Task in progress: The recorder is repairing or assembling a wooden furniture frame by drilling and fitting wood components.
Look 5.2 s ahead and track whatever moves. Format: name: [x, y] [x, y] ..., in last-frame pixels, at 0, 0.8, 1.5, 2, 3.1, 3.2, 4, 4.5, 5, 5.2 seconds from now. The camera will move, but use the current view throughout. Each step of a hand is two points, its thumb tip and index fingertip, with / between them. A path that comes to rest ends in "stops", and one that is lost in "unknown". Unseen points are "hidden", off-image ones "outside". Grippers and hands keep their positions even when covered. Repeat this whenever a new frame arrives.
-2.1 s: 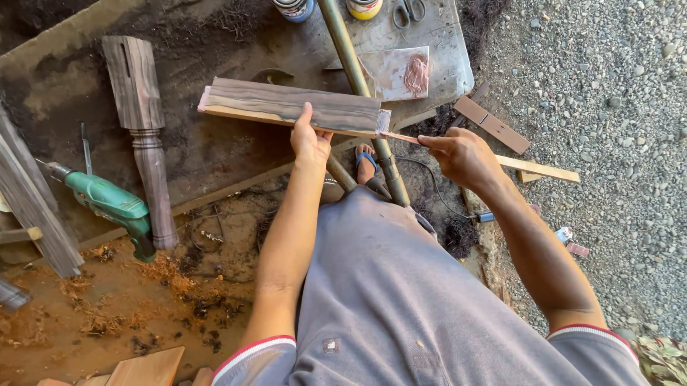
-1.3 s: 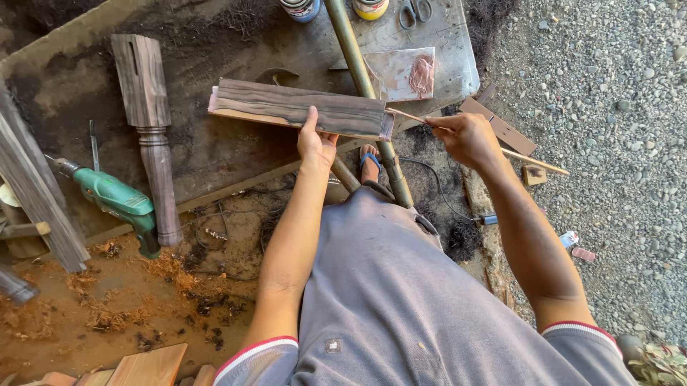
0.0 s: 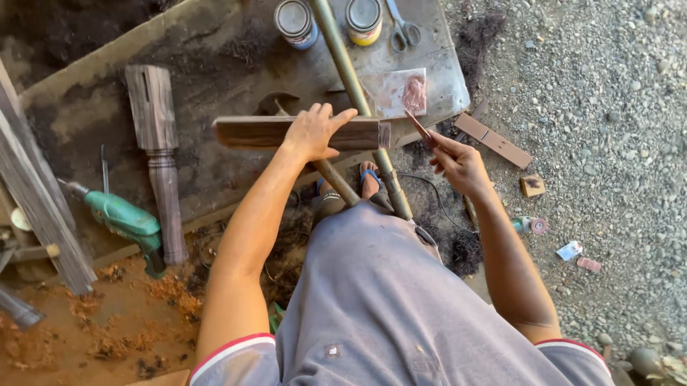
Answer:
flat dark wooden rail with tenons: [301, 133] [307, 149] [310, 144] [309, 143] [307, 144] [307, 143] [316, 156] [318, 151] [321, 142] [320, 141]
thin wooden glue spreader stick: [438, 150] [432, 176] [456, 173] [446, 165] [448, 165] [448, 168] [457, 156] [446, 154] [418, 175] [425, 186]
left hand: [334, 155]/[355, 110] [349, 155]/[358, 105] [349, 146]/[358, 105] [349, 146]/[356, 102] [349, 146]/[355, 101] [349, 147]/[356, 102] [352, 151]/[362, 130] [344, 151]/[366, 120] [333, 150]/[355, 111] [333, 148]/[352, 110]
right hand: [434, 151]/[428, 134] [410, 159]/[408, 139] [428, 147]/[420, 130] [424, 144]/[417, 127] [421, 149]/[415, 131] [422, 151]/[417, 133] [434, 136]/[435, 119] [438, 143]/[434, 130] [404, 172]/[399, 149] [404, 178]/[399, 155]

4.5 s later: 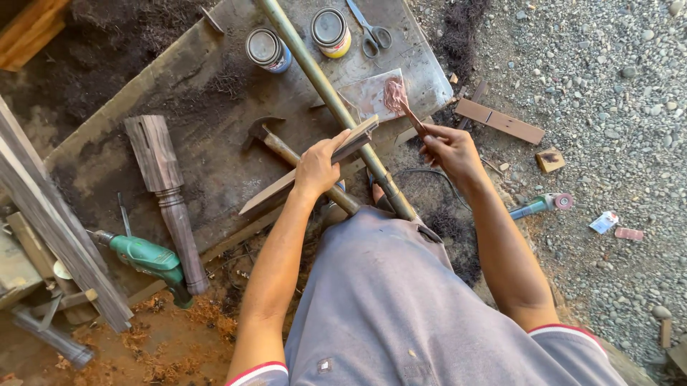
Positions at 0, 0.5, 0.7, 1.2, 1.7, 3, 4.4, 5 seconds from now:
flat dark wooden rail with tenons: [307, 167] [304, 159] [303, 159] [302, 158] [272, 104] [241, 124] [259, 126] [265, 130]
thin wooden glue spreader stick: [435, 148] [405, 176] [412, 186] [404, 182] [340, 148] [304, 170] [395, 170] [394, 140]
left hand: [333, 162]/[348, 129] [319, 165]/[331, 124] [318, 163]/[327, 124] [317, 161]/[324, 121] [276, 128]/[256, 90] [252, 142]/[221, 111] [268, 144]/[236, 114] [274, 149]/[243, 120]
right hand: [425, 138]/[418, 126] [391, 175]/[381, 153] [390, 182]/[380, 160] [388, 180]/[378, 158] [328, 128]/[321, 91] [283, 146]/[268, 114] [344, 172]/[313, 161] [351, 141]/[331, 124]

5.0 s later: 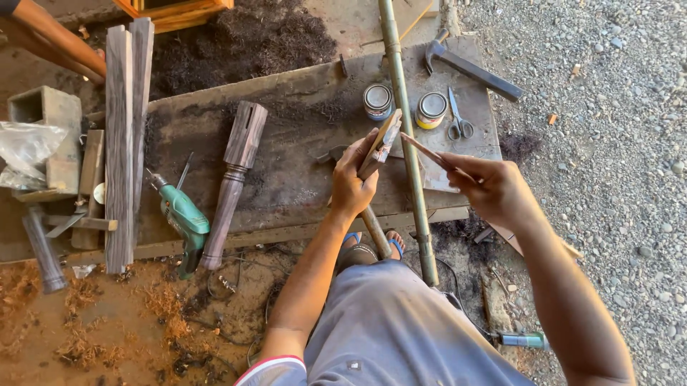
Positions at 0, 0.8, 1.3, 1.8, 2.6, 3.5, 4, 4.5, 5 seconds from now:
flat dark wooden rail with tenons: [380, 145] [377, 141] [391, 151] [396, 157] [394, 163] [396, 159] [390, 147] [330, 142] [343, 210]
thin wooden glue spreader stick: [483, 191] [476, 214] [505, 228] [479, 206] [499, 205] [511, 221] [506, 231] [490, 219] [457, 200]
left hand: [374, 163]/[373, 129] [371, 158]/[369, 129] [382, 166]/[387, 135] [387, 171]/[394, 141] [385, 176]/[395, 145] [389, 171]/[397, 142] [382, 163]/[385, 134] [323, 128]/[323, 125] [381, 194]/[368, 199]
right hand: [447, 178]/[436, 160] [449, 207]/[434, 189] [476, 204]/[478, 190] [470, 199]/[463, 183] [458, 192]/[453, 168] [454, 200]/[446, 178] [452, 230]/[441, 205] [474, 221]/[470, 198] [451, 212]/[442, 196]

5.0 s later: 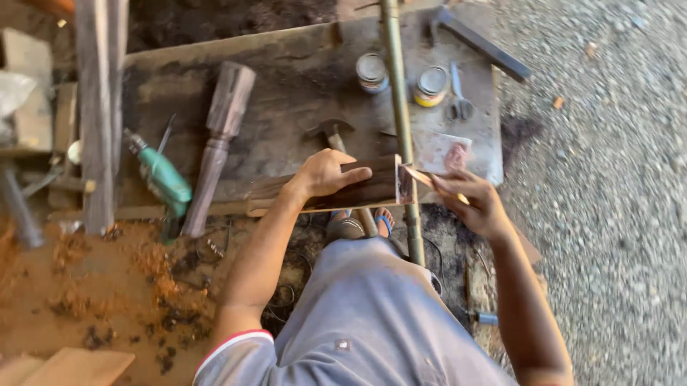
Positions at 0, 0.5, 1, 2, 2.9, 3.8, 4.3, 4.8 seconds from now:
flat dark wooden rail with tenons: [327, 188] [329, 204] [279, 190] [282, 195] [333, 129] [286, 98] [244, 44] [227, 39]
thin wooden glue spreader stick: [445, 189] [443, 221] [467, 229] [488, 121] [461, 123] stops
turned wooden leg with mortise slots: [218, 145] [218, 145] [218, 145] [218, 145] [218, 145] [247, 152] [257, 159] [259, 157]
left hand: [368, 174]/[355, 178] [369, 196]/[349, 193] [347, 177]/[321, 176] [332, 177]/[308, 178] [346, 111]/[349, 116] [247, 175]/[224, 155] [252, 178]/[233, 159] [250, 177]/[231, 159]
right hand: [439, 199]/[432, 182] [436, 211]/[434, 217] [459, 220]/[455, 214] [469, 141]/[460, 134] [336, 162]/[339, 148] [293, 105]/[315, 79] [247, 57]/[262, 46] [228, 42]/[245, 42]

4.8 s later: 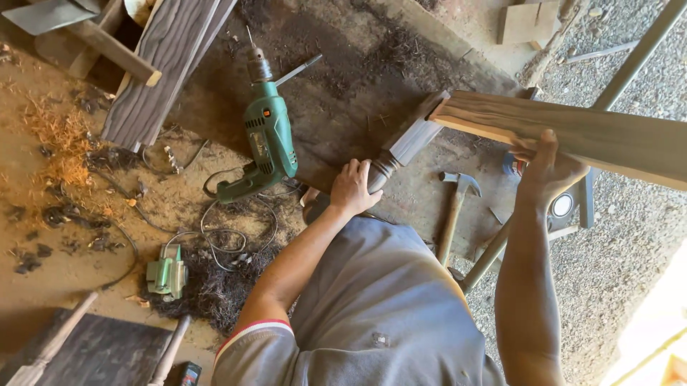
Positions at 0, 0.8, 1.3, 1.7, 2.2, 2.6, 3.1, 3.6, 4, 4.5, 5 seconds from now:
flat dark wooden rail with tenons: [558, 131] [559, 105] [573, 100] [574, 97] [592, 108] [620, 121] [344, 99] [363, 113] stops
thin wooden glue spreader stick: [560, 233] [560, 233] [560, 233] [560, 233] [560, 233] [560, 233] [560, 233] [560, 233] [549, 242] [590, 280] [533, 320]
turned wooden leg with mortise slots: [384, 166] [386, 165] [388, 167] [388, 167] [388, 167] [388, 167] [388, 167] [387, 162] [385, 188] [444, 274] [461, 275]
left hand: [380, 193]/[368, 161] [396, 181]/[376, 145] [552, 151]/[593, 51] [548, 114]/[590, 63] [562, 133]/[603, 82] [563, 138]/[639, 84] [332, 146]/[357, 159] [394, 170]/[377, 137] [391, 193]/[383, 179] [454, 275]/[440, 242] [461, 279]/[464, 247]
right hand: [550, 130]/[548, 128] [527, 103]/[511, 120] [484, 124]/[495, 115] [443, 203]/[476, 177] [422, 184]/[424, 138] [436, 196]/[441, 159] [492, 267]/[498, 262] [535, 271]/[540, 264] [550, 248]/[542, 233] [585, 276]/[593, 264] [524, 304]/[533, 293]

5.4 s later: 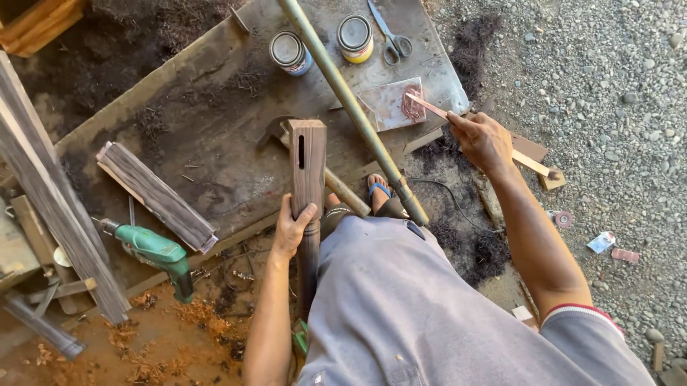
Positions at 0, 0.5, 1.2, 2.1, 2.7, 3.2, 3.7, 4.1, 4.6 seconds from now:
thin wooden glue spreader stick: [481, 135] [479, 136] [466, 137] [451, 130] [343, 186] [419, 176] stops
turned wooden leg with mortise slots: [308, 220] [292, 210] [276, 207] [181, 207] [149, 222] [208, 230] [194, 233] [238, 224] [214, 255]
left hand: [313, 207]/[306, 198] [297, 201]/[286, 190] [287, 204]/[261, 190] [190, 215]/[169, 213] [164, 215]/[115, 225] [182, 222]/[158, 217] [212, 211]/[145, 218] [260, 236]/[221, 211] [225, 236]/[165, 214]
right hand: [452, 129]/[448, 116] [454, 129]/[451, 119] [455, 136]/[451, 126] [447, 138]/[440, 128] [368, 191]/[348, 178] [428, 177]/[417, 166] [421, 176]/[409, 162] stops

